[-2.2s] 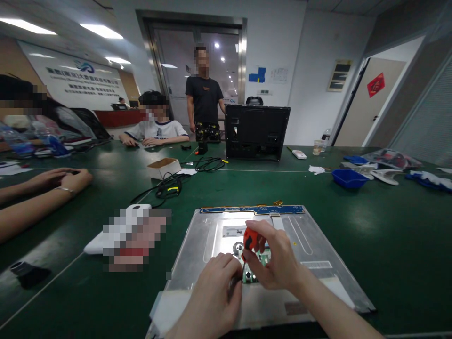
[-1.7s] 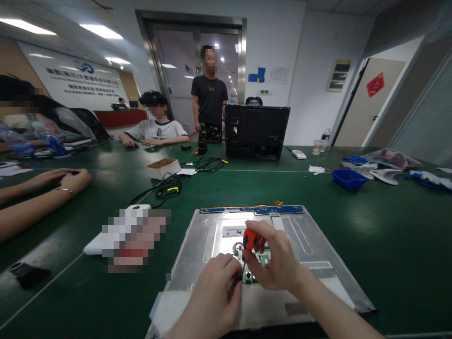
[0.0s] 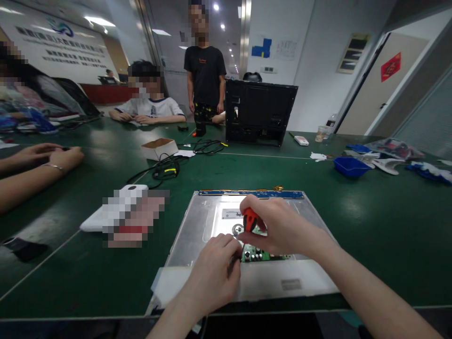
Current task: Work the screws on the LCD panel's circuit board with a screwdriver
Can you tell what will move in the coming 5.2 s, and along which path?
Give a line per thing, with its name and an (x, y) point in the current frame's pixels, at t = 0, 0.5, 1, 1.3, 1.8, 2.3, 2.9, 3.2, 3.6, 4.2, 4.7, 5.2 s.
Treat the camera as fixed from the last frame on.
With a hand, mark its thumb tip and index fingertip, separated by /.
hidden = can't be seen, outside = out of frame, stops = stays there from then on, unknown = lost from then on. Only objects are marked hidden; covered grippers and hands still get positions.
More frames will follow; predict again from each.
orange and black screwdriver: (248, 225) (246, 234) (245, 229) (243, 227) (244, 229) (246, 225) stops
right hand: (240, 236)/(242, 221) (244, 243)/(246, 240) (230, 242)/(245, 231) (230, 234)/(242, 231) (224, 239)/(243, 234) (231, 232)/(237, 222) (242, 232)/(237, 223) (235, 238)/(235, 223) (240, 239)/(233, 221) (235, 233)/(241, 224) (240, 232)/(237, 225) (242, 234)/(237, 224)

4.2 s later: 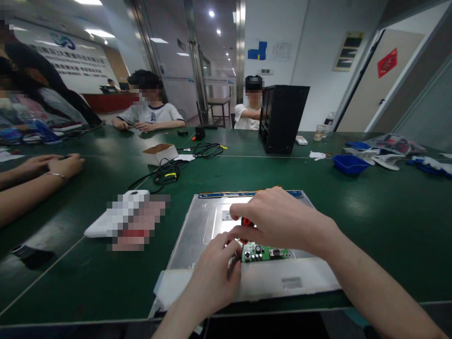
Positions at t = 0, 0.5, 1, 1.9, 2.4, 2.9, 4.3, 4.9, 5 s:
right hand: (234, 234)/(239, 225) (239, 233)/(235, 227) (241, 235)/(236, 226) (247, 240)/(244, 235) (247, 238)/(240, 233) (244, 236)/(241, 234) (237, 238)/(244, 229) (237, 237)/(242, 235) (239, 236)/(243, 235)

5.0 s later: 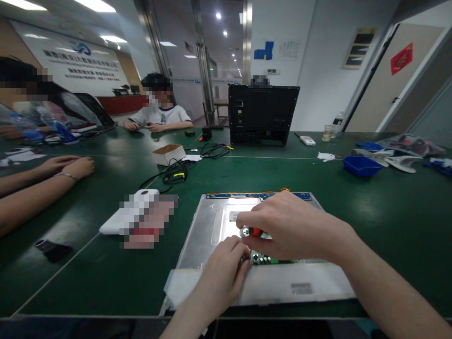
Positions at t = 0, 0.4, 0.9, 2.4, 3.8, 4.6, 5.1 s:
orange and black screwdriver: (255, 233) (255, 234) (254, 236) (255, 234) (261, 225) (286, 188) (291, 196)
left hand: (243, 261)/(250, 261) (244, 261)/(250, 260) (244, 262)/(251, 259) (243, 263)/(251, 261) (243, 266)/(251, 266) (233, 233)/(235, 235) (241, 218)/(240, 219)
right hand: (248, 238)/(252, 237) (255, 239)/(254, 239) (253, 243)/(250, 239) (254, 240)/(252, 238) (254, 231)/(253, 225) (283, 191)/(291, 189) (294, 195)/(295, 199)

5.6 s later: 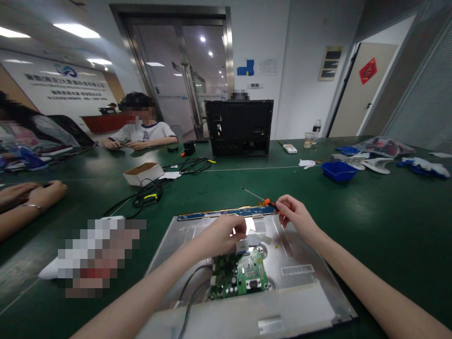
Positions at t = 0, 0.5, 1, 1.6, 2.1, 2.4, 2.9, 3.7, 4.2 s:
orange and black screwdriver: (269, 202) (267, 204) (270, 202) (270, 202) (279, 201) (283, 205) (282, 207) (281, 208) (278, 214)
left hand: (241, 236)/(241, 240) (257, 248)/(261, 254) (255, 248)/(262, 252) (256, 249)/(264, 256) (258, 253)/(265, 258) (256, 251)/(264, 256) (257, 249)/(264, 253) (259, 250)/(261, 254) (259, 253)/(261, 253)
right hand: (274, 203)/(277, 208) (273, 204)/(277, 210) (276, 202)/(280, 207) (275, 203)/(280, 206) (281, 199)/(290, 193) (283, 196)/(291, 191) (281, 197)/(290, 191) (280, 199)/(288, 192) (278, 205)/(285, 193)

